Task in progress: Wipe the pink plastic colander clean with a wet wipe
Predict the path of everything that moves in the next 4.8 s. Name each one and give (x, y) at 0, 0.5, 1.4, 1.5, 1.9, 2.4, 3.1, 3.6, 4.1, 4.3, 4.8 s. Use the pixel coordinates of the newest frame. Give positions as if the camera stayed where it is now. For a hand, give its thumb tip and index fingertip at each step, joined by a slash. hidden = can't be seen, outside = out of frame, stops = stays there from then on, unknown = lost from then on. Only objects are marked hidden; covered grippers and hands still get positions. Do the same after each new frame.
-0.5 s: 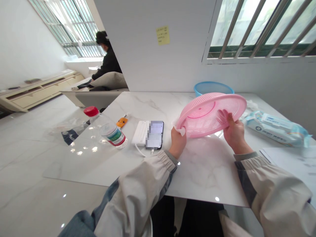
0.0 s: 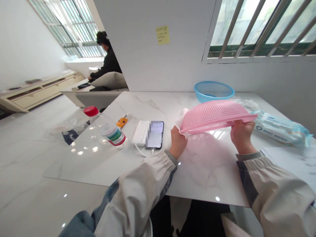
pink plastic colander: (217, 117) (217, 116) (216, 115) (215, 115) (214, 115) (215, 114) (215, 113) (215, 113) (213, 113) (211, 113) (210, 114)
white wet wipe: (181, 123) (181, 123) (182, 128) (182, 129) (182, 129) (181, 128) (180, 123) (180, 123) (180, 125) (179, 126) (181, 130)
left hand: (192, 127)/(190, 123) (193, 126)/(190, 121) (189, 126)/(189, 121) (188, 126)/(189, 120) (188, 126)/(189, 123) (188, 125)/(188, 120) (192, 125)/(192, 122) (192, 125)/(191, 122) (189, 125)/(189, 118) (186, 126)/(187, 118) (187, 126)/(186, 118)

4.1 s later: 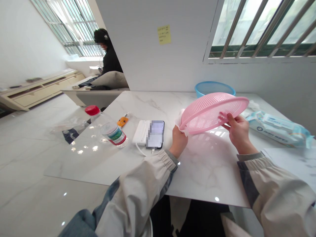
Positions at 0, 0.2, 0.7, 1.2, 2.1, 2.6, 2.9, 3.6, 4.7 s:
right hand: (227, 112)/(225, 114) (223, 113)/(222, 115) (213, 119)/(216, 119) (231, 112)/(234, 114) (223, 114)/(222, 115) (214, 119)/(216, 118) (213, 120)/(217, 119) (237, 114)/(237, 117) (234, 112)/(235, 116)

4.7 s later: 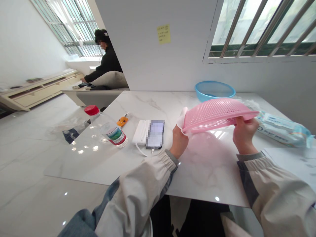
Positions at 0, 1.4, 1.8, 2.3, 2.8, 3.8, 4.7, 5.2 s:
pink plastic colander: (219, 115) (212, 114) (212, 113) (212, 111) (214, 105) (212, 100) (217, 104) (216, 103)
white wet wipe: (182, 122) (182, 130) (181, 130) (180, 130) (184, 132) (192, 135) (188, 134) (187, 134)
left hand: (194, 126)/(188, 117) (188, 127)/(189, 118) (189, 127)/(189, 120) (191, 123)/(185, 117) (196, 125)/(191, 120) (206, 130)/(203, 122) (201, 130)/(195, 123) (201, 129)/(195, 123)
right hand: (234, 112)/(235, 116) (223, 112)/(221, 115) (222, 113)/(220, 115) (215, 118)/(213, 116) (206, 126)/(203, 119) stops

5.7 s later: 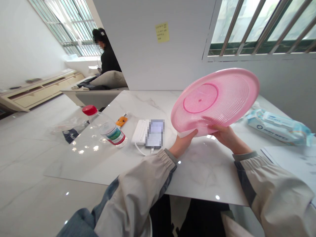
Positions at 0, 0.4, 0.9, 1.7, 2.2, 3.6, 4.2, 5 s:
pink plastic colander: (214, 102) (214, 101) (214, 101) (210, 101) (194, 97) (211, 100) (212, 105) (197, 103)
white wet wipe: (186, 133) (186, 133) (186, 133) (183, 131) (178, 128) (183, 123) hidden hidden
left hand: (200, 130)/(193, 122) (201, 128)/(195, 128) (200, 129)/(195, 128) (196, 125)/(191, 127) (190, 121)/(186, 122) (190, 121)/(187, 116) (197, 130)/(195, 121) (195, 128)/(190, 121)
right hand: (207, 124)/(201, 116) (207, 124)/(202, 116) (207, 124)/(202, 116) (207, 124)/(203, 116) (204, 125)/(199, 125) (207, 121)/(208, 121) (223, 114)/(226, 111) (219, 113)/(219, 114)

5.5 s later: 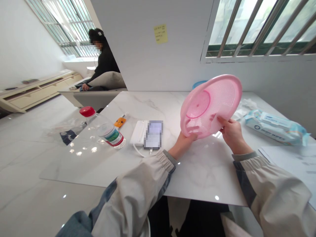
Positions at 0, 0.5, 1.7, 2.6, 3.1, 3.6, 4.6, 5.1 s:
pink plastic colander: (211, 107) (221, 109) (206, 103) (212, 105) (209, 106) (216, 98) (216, 103) (223, 100)
left hand: (201, 134)/(194, 121) (209, 139)/(199, 122) (201, 129)/(194, 118) (201, 134)/(198, 123) (198, 127)/(195, 123) (206, 134)/(197, 117) (186, 120)/(184, 111) (204, 133)/(203, 136)
right hand: (216, 116)/(218, 117) (218, 117)/(224, 117) (215, 117)/(217, 115) (216, 118)/(220, 113) (219, 116)/(223, 112) (211, 120)/(212, 114) (214, 119)/(216, 113) (215, 119)/(217, 111)

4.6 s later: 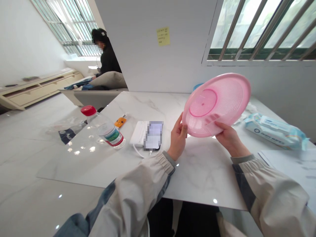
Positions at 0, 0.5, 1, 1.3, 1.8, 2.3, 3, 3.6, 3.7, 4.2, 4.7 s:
pink plastic colander: (216, 105) (224, 103) (213, 105) (218, 107) (219, 106) (207, 104) (210, 103) (218, 104) (220, 104) (222, 103) (226, 101)
left hand: (187, 122)/(185, 113) (205, 135)/(203, 138) (187, 123)/(187, 131) (200, 130)/(190, 122) (205, 136)/(195, 120) (202, 131)/(192, 124) (199, 131)/(191, 124) (204, 135)/(195, 121) (205, 136)/(198, 123) (206, 138)/(201, 124) (207, 139)/(199, 124)

